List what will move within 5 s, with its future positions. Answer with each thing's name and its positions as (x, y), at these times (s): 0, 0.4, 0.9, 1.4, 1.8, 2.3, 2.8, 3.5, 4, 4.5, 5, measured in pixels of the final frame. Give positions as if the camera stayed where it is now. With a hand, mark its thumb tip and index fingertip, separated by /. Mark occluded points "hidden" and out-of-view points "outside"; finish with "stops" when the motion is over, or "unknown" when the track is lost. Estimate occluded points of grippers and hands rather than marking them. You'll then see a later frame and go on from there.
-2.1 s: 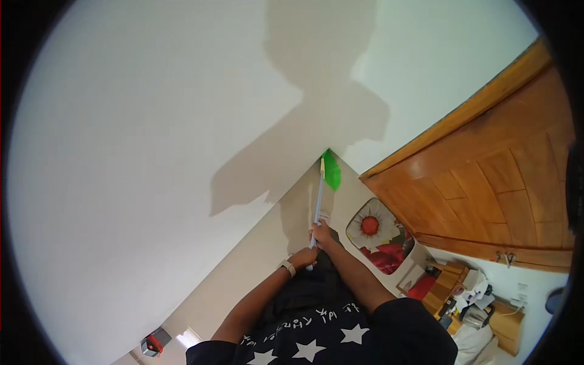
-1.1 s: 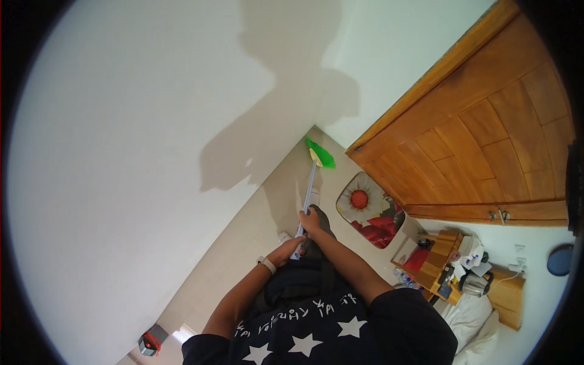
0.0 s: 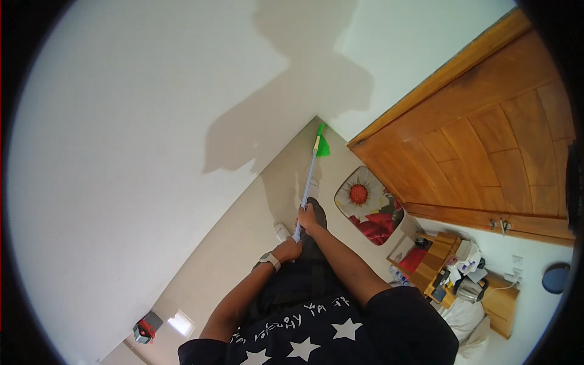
broom with green bristles and pale blue handle: (311, 171) (301, 183) (310, 165) (306, 165) (313, 175) (314, 176) (302, 167) (312, 182) (304, 184) (309, 162) (314, 172)
left hand: (301, 242)/(290, 245) (297, 247)/(294, 256) (308, 227)/(303, 241) (301, 232)/(296, 237) (300, 251)/(294, 249) (307, 241)/(301, 250) (312, 234)/(307, 228) (304, 248)/(301, 253) (299, 239)/(300, 249) (308, 228)/(302, 227) (313, 232)/(306, 232)
right hand: (299, 208)/(302, 204) (293, 217)/(297, 213) (302, 201)/(307, 197) (296, 197)/(299, 197) (303, 207)/(306, 207) (300, 215)/(308, 209) (305, 199)/(309, 196) (301, 220)/(314, 206) (289, 233)/(296, 223) (298, 208)/(304, 199) (303, 216)/(307, 210)

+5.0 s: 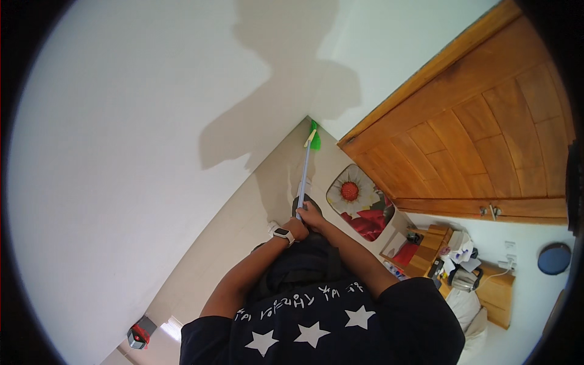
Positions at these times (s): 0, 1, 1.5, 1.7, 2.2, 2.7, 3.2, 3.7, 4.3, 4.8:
broom with green bristles and pale blue handle: (306, 165) (295, 174) (304, 155) (307, 152) (305, 171) (295, 175) (298, 155) (298, 153) (305, 166) (285, 175)
left hand: (307, 224)/(300, 224) (301, 235)/(295, 221) (298, 230)/(305, 214) (299, 231)/(305, 220) (293, 247)/(297, 242) (296, 254)/(295, 252) (302, 231)/(303, 227) (301, 223)/(305, 221) (297, 239)/(301, 237) (294, 253)/(298, 250)
right hand: (296, 209)/(299, 204) (285, 206)/(291, 200) (295, 199)/(301, 191) (295, 198)/(302, 194) (295, 211)/(300, 205) (287, 215)/(291, 211) (289, 196)/(296, 190) (293, 187)/(298, 181) (295, 200)/(300, 195) (284, 214)/(290, 205)

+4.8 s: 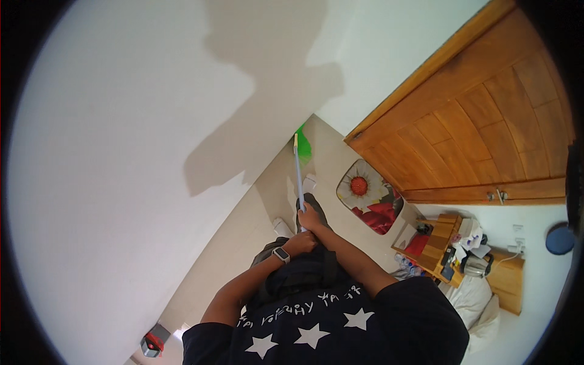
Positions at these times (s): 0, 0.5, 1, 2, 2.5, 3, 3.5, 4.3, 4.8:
broom with green bristles and pale blue handle: (298, 172) (304, 157) (310, 146) (310, 157) (297, 163) (303, 150) (314, 149) (309, 168) (322, 160)
left hand: (311, 248)/(314, 245) (315, 230)/(318, 227) (315, 218)/(315, 216) (315, 231)/(318, 229) (306, 240)/(307, 238) (311, 218)/(313, 216) (317, 220)/(322, 217) (317, 234)/(310, 237) (324, 217)/(319, 222)
right hand: (299, 210)/(304, 201) (299, 194)/(305, 187) (302, 183)/(308, 177) (303, 192)/(309, 185) (293, 200)/(299, 194) (297, 186)/(303, 180) (307, 186)/(312, 178) (296, 198)/(303, 194) (309, 184)/(314, 180)

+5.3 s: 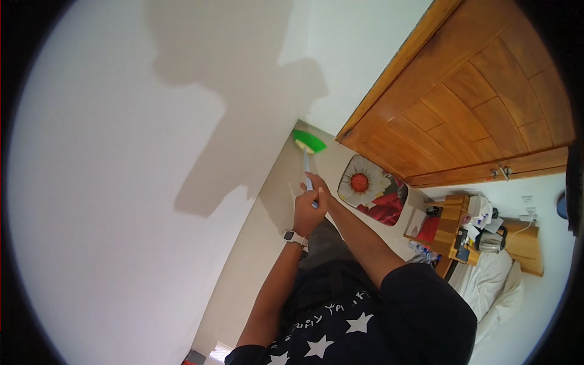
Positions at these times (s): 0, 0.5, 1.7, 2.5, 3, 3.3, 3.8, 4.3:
broom with green bristles and pale blue handle: (308, 164) (300, 193) (253, 255) (292, 246) (253, 287) (240, 311) (248, 361) (301, 336)
left hand: (327, 191)/(322, 202) (302, 240)/(300, 251) (273, 289)/(268, 301) (296, 279)/(292, 285) (270, 300)/(269, 306) (279, 314)/(274, 317) outside (299, 360)/(294, 359)
right hand: (309, 180)/(311, 169) (295, 213)/(295, 207) (257, 268)/(258, 263) (290, 270)/(291, 258) (263, 298)/(264, 293) (259, 312)/(258, 306) (261, 364)/(261, 362) (292, 338)/(294, 337)

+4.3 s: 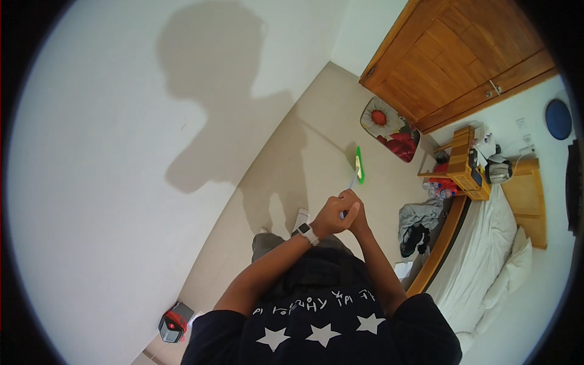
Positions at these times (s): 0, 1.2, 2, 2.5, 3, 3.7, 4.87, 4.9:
broom with green bristles and pale blue handle: (353, 181) (230, 228) (269, 211) (216, 252) (238, 234) (226, 244) (221, 270) (216, 274)
left hand: (357, 206)/(348, 214) (278, 261)/(267, 271) (282, 232)/(277, 241) (250, 265)/(247, 274) (251, 279)/(249, 287) (231, 260)/(235, 269) (248, 303)/(244, 306) (244, 302)/(240, 306)
right hand: (335, 207)/(338, 203) (254, 243)/(252, 241) (274, 227)/(277, 225) (246, 261)/(247, 259) (247, 259)/(251, 254) (232, 262)/(233, 256) (235, 286)/(235, 283) (233, 287)/(232, 285)

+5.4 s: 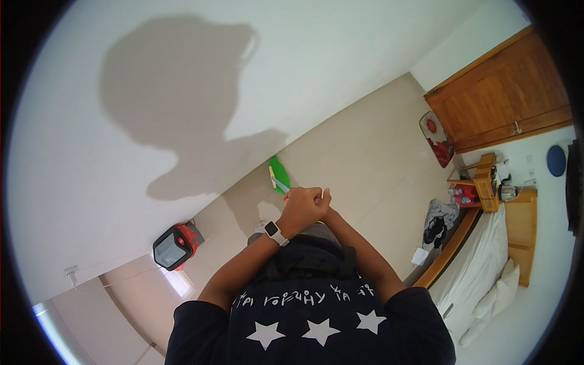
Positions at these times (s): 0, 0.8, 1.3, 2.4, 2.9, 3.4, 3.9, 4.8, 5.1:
broom with green bristles and pale blue handle: (282, 186) (284, 219) (250, 219) (260, 233) (236, 227) (253, 238) (291, 211) (361, 181) (379, 168)
left hand: (328, 193)/(315, 205) (318, 278)/(292, 280) (292, 236)/(276, 246) (300, 259)/(276, 264) (300, 275)/(280, 271) (311, 297)/(282, 295) (330, 287)/(311, 282) (359, 233)/(355, 225) (359, 226)/(365, 219)
right hand: (292, 204)/(294, 201) (288, 252)/(291, 242) (269, 231)/(271, 224) (263, 249)/(264, 244) (249, 250)/(249, 246) (261, 256)/(267, 257) (288, 240)/(299, 238) (338, 217)/(339, 211) (346, 211)/(350, 202)

